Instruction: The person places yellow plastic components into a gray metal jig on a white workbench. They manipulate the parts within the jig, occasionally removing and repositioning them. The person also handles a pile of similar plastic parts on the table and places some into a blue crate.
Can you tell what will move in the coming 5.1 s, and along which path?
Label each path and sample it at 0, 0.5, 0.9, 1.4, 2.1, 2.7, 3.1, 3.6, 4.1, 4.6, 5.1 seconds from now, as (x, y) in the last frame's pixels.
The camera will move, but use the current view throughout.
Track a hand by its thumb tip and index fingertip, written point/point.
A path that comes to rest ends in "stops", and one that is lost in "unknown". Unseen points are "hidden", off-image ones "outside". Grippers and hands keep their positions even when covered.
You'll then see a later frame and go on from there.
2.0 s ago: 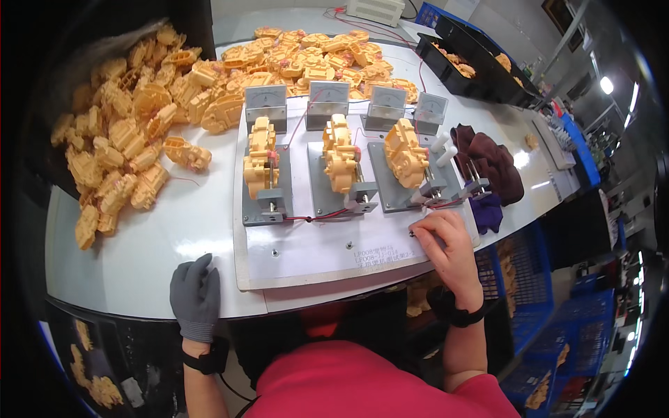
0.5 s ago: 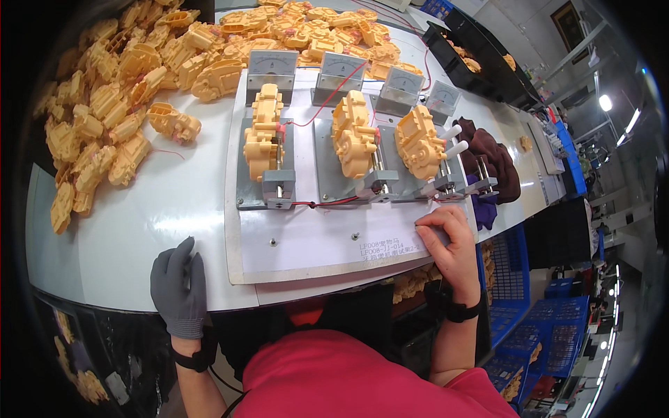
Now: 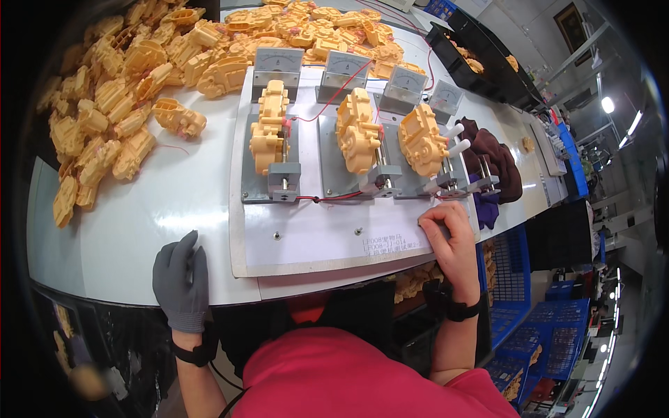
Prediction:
right hand: (424, 223)/(428, 221) (423, 223)/(427, 221) (396, 238)/(401, 223) (365, 239)/(367, 228) (365, 237)/(369, 231) (368, 234)/(373, 228) (373, 234)/(377, 228) (376, 233)/(380, 225) (380, 231)/(384, 225) (371, 233)/(375, 227) (369, 234)/(372, 228)

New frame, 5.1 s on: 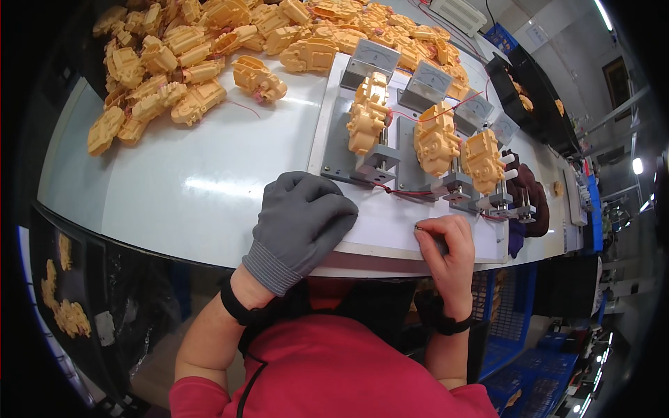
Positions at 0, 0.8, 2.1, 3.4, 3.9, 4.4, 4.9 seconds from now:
left hand: (347, 220)/(347, 210) (347, 219)/(347, 208) (340, 216)/(343, 206) (333, 217)/(334, 208) stops
right hand: (418, 234)/(424, 228) (418, 233)/(423, 227) (417, 232)/(422, 228) (469, 240)/(474, 231) (461, 239)/(464, 232) stops

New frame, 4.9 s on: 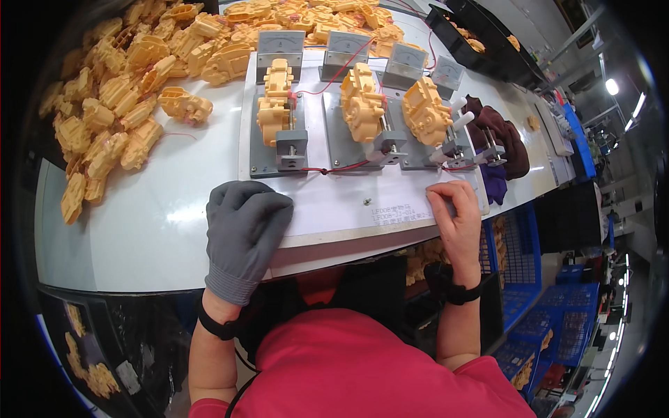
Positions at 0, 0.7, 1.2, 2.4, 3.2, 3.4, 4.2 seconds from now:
left hand: (280, 214)/(280, 204) (284, 207)/(281, 200) (284, 212)/(281, 205) (281, 210)/(274, 200) (248, 210)/(229, 186) stops
right hand: (430, 197)/(434, 192) (432, 196)/(435, 190) (423, 209)/(437, 187) (296, 139)/(310, 97) (250, 176)/(319, 98) (254, 172)/(321, 99) (253, 172)/(310, 97)

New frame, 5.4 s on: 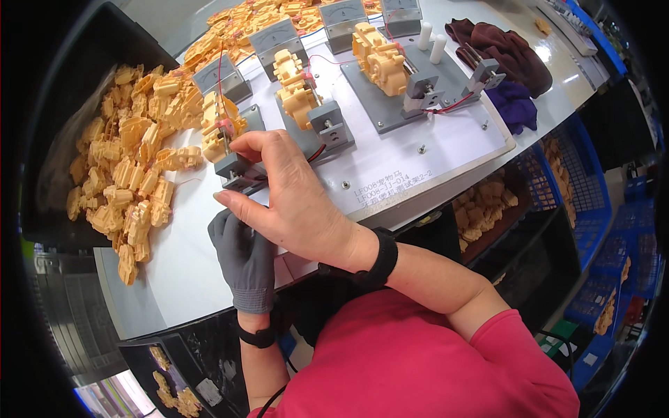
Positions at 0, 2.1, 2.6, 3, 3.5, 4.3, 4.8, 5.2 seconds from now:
yellow plastic gearbox: (221, 126) (221, 126) (221, 126) (221, 126) (163, 282) (158, 357) hidden hidden
left hand: (265, 223)/(252, 209) (275, 230)/(258, 210) (237, 224)/(222, 205) (205, 112)/(205, 96) (252, 118)/(236, 83) (149, 358)/(137, 355) (270, 218)/(244, 184) (252, 228)/(236, 201)
right hand: (225, 197)/(239, 144) (231, 197)/(239, 144) (241, 195)/(247, 146) (239, 196)/(246, 151) (246, 212)/(246, 187) (253, 216)/(249, 179) (355, 185)/(354, 165) (339, 196)/(344, 187)

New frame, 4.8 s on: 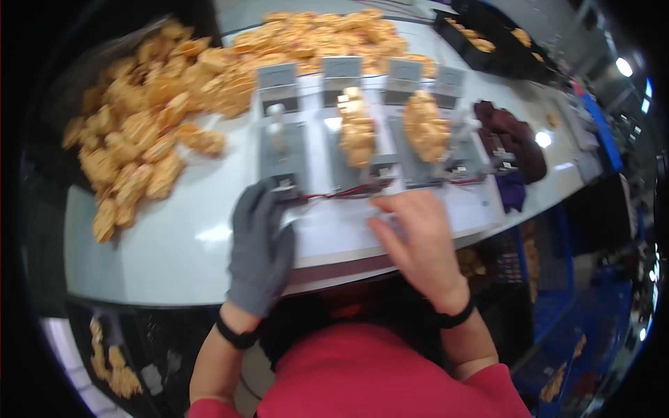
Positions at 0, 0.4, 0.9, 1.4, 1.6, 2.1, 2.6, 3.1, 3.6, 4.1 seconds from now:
left hand: (281, 229)/(270, 190) (258, 233)/(248, 202) (256, 227)/(243, 196) (255, 227)/(242, 194) (256, 225)/(243, 192) (262, 227)/(252, 198) (276, 235)/(263, 201) (276, 235)/(262, 198) (266, 231)/(253, 196) (265, 228)/(253, 195)
right hand: (374, 224)/(379, 207) (356, 229)/(364, 223) (356, 226)/(364, 221) (355, 225)/(365, 221) (354, 224)/(365, 222) (357, 224)/(366, 221) (365, 228)/(370, 220) (368, 228)/(374, 221) (362, 228)/(369, 220) unknown

